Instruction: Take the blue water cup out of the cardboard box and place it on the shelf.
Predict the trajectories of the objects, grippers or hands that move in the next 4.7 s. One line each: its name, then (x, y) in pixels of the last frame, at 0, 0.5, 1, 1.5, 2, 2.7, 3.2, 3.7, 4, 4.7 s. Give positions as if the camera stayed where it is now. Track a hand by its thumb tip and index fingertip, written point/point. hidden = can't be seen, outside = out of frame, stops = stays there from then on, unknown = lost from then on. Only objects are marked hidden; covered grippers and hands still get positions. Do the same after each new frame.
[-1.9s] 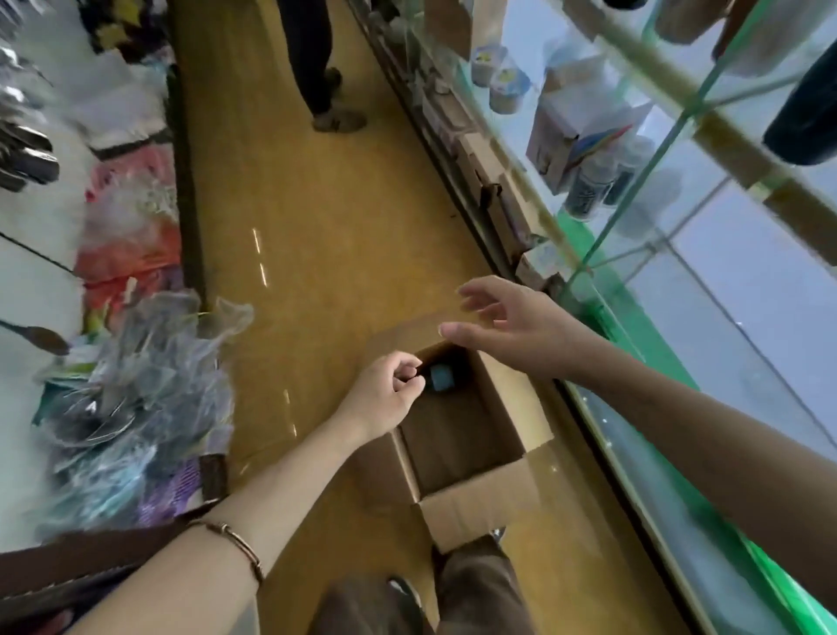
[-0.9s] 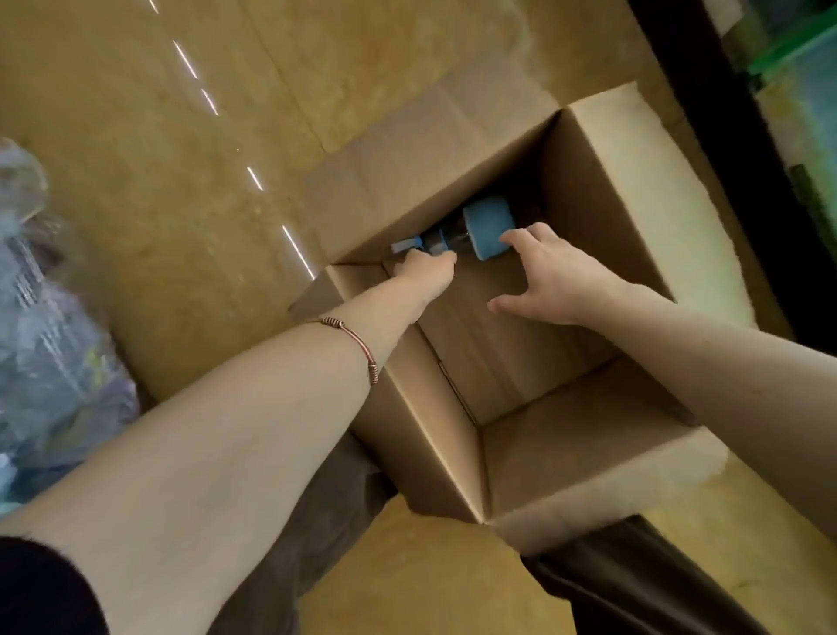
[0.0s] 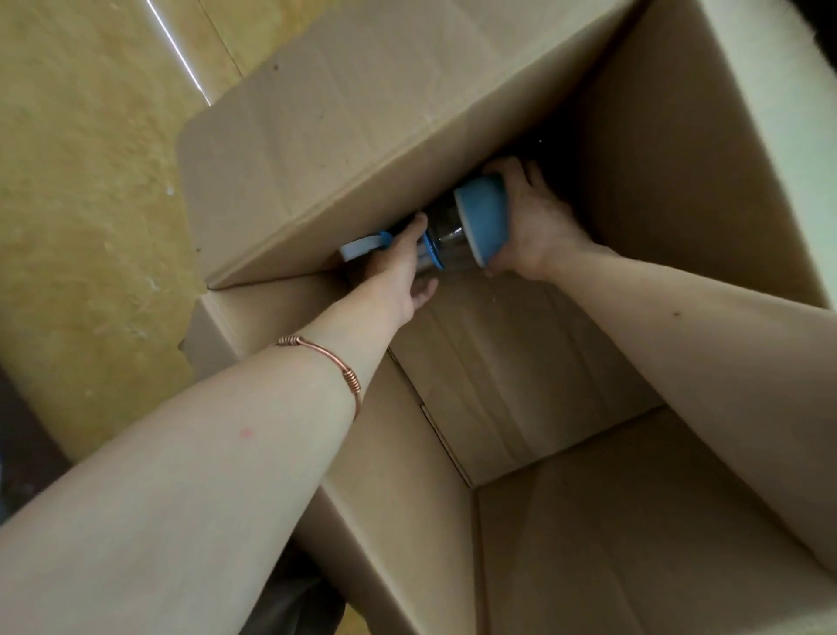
glass bottle with blue sleeve: (455, 230) (522, 327) hidden hidden hidden hidden hidden hidden hidden hidden
left hand: (432, 219)/(413, 242) (476, 272)/(448, 286) unknown
right hand: (488, 271)/(491, 167) (531, 404)/(594, 257) unknown

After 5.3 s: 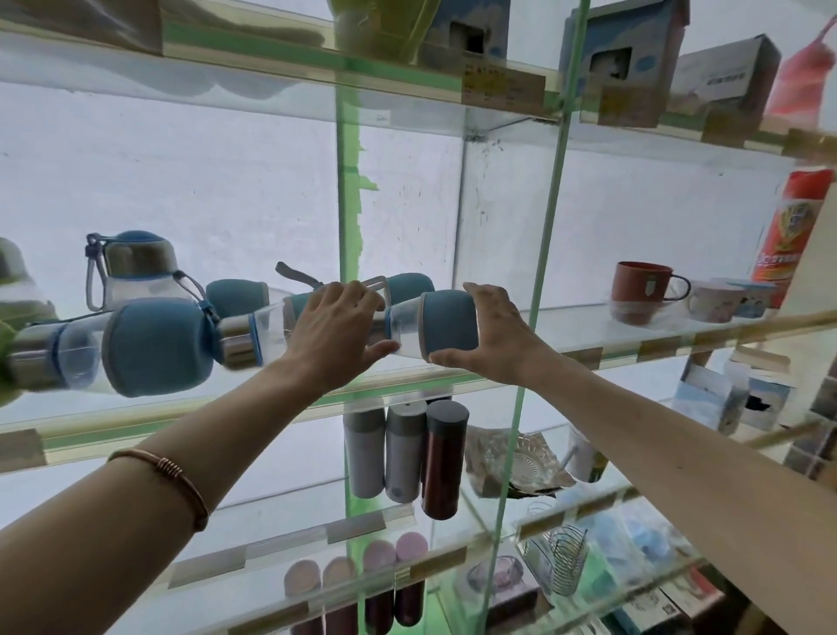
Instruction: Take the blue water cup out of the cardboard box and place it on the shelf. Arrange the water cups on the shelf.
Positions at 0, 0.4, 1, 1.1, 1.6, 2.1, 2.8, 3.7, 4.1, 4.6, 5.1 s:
left hand: (400, 340)/(381, 298) (413, 350)/(401, 309) (367, 522)/(342, 483) (312, 564)/(285, 515) outside unknown
right hand: (431, 358)/(462, 280) (438, 362)/(461, 278) (424, 509)/(406, 391) (369, 557)/(354, 413) unknown

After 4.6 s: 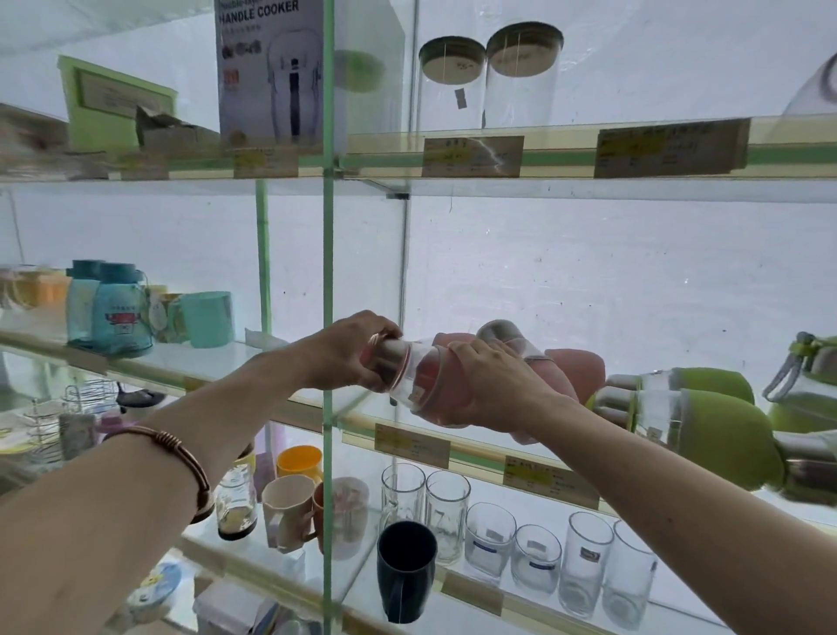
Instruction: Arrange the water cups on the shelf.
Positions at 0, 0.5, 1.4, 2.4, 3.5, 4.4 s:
glass bottle with pink sleeve: (426, 377) (427, 369) (406, 365) (408, 368) (408, 357) (408, 357)
glass bottle with pink sleeve: (530, 373) (530, 373) (530, 373) (530, 373) (521, 384) (490, 383)
left hand: (385, 390)/(401, 338) (416, 360)/(410, 294) (417, 354)/(370, 294) (441, 347)/(434, 316) (517, 326)/(485, 327) (527, 344)/(495, 304)
right hand: (430, 408)/(444, 349) (415, 408)/(442, 338) (396, 396)/(424, 357) (437, 389)/(469, 315) (486, 398)/(518, 339) (471, 403)/(509, 361)

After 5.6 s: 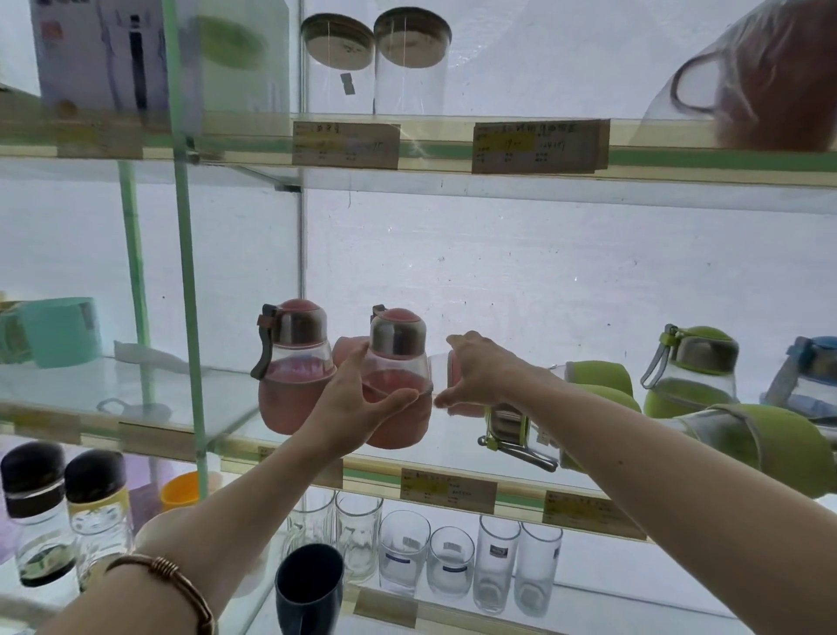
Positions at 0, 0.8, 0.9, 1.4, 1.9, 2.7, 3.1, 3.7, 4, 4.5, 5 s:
glass bottle with pink sleeve: (396, 381) (396, 381) (396, 381) (396, 381) (396, 380) (426, 387) stops
glass bottle with pink sleeve: (460, 384) (457, 370) (459, 359) (466, 339) (463, 363) (480, 372) stops
glass bottle with pink sleeve: (349, 354) (349, 354) (349, 354) (349, 354) (349, 354) (359, 362) (361, 365) (368, 365) (378, 327) (372, 278) (359, 268)
left hand: (419, 393)/(386, 342) (416, 390)/(384, 336) (414, 390)/(386, 339) (415, 391)/(385, 339) (414, 390)/(387, 342) (384, 407)/(399, 339) (358, 341)/(385, 315) (352, 389)/(376, 328) (378, 353)/(376, 281) (389, 316)/(353, 242) (386, 274)/(319, 236)
right hand: (432, 403)/(445, 344) (436, 400)/(452, 344) (439, 387)/(461, 335) (439, 342)/(473, 318) (431, 361)/(464, 336) (425, 329)/(424, 275) (393, 358)/(411, 295) (401, 358)/(423, 324) (399, 366)/(419, 323) (400, 365)/(421, 325) (395, 354)/(424, 331)

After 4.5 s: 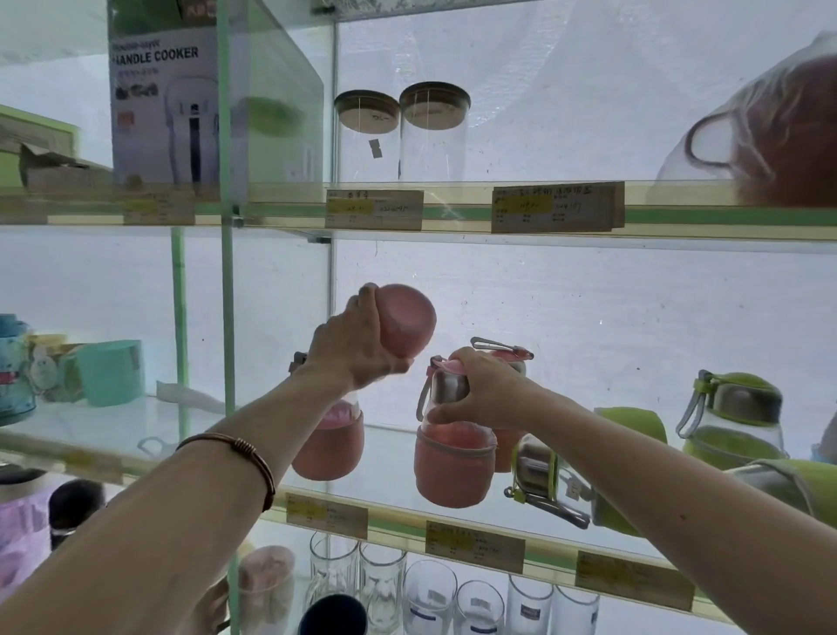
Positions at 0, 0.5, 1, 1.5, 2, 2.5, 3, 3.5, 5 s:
glass bottle with pink sleeve: (328, 419) (328, 419) (328, 419) (328, 419) (328, 419) (326, 413) (321, 418) (323, 416) (371, 430)
glass bottle with pink sleeve: (396, 325) (384, 316) (373, 310) (399, 311) (415, 317) (384, 366) (375, 396) (367, 398) (350, 384)
left hand: (413, 362)/(379, 291) (410, 323)/(347, 287) (387, 295)/(322, 281) (399, 304)/(352, 299) (409, 358)/(369, 302) (372, 356)/(345, 341) (363, 387)/(339, 341) (362, 413)/(308, 346) (362, 359)/(356, 334)
right hand: (424, 412)/(445, 371) (419, 401)/(448, 376) (422, 348)/(454, 334) (436, 281)/(432, 335) (431, 292)/(453, 289) (366, 340)/(384, 310) (358, 378)/(375, 346) (349, 348)/(366, 323) (377, 410)/(395, 359)

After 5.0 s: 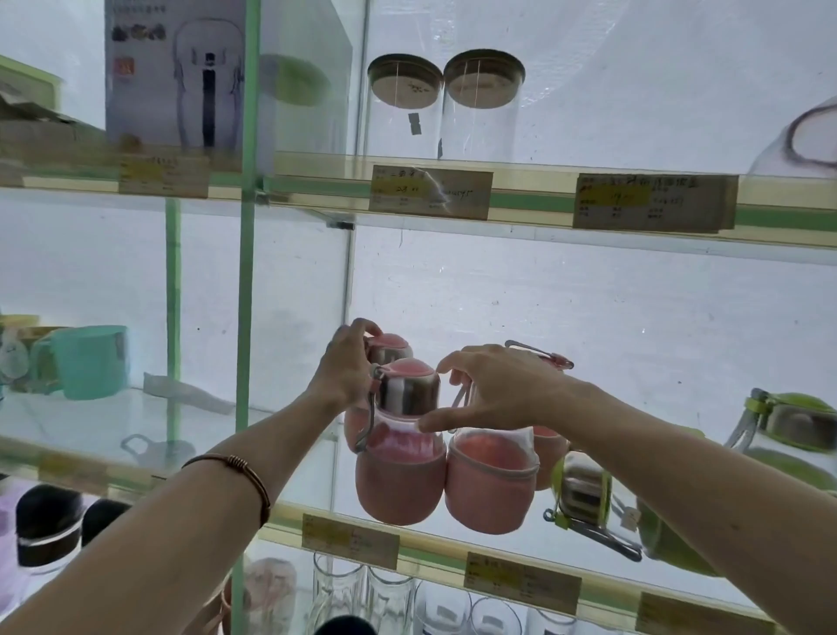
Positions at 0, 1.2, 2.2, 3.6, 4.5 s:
glass bottle with pink sleeve: (403, 445) (405, 444) (401, 439) (363, 430) (365, 431)
left hand: (383, 359)/(377, 332) (382, 407)/(373, 355) (379, 465)/(380, 419) (393, 484)/(389, 417) (542, 431)/(483, 343)
right hand: (415, 425)/(426, 363) (392, 413)/(417, 387) (364, 403)/(401, 366) (412, 405)/(442, 335) (542, 393)/(548, 349)

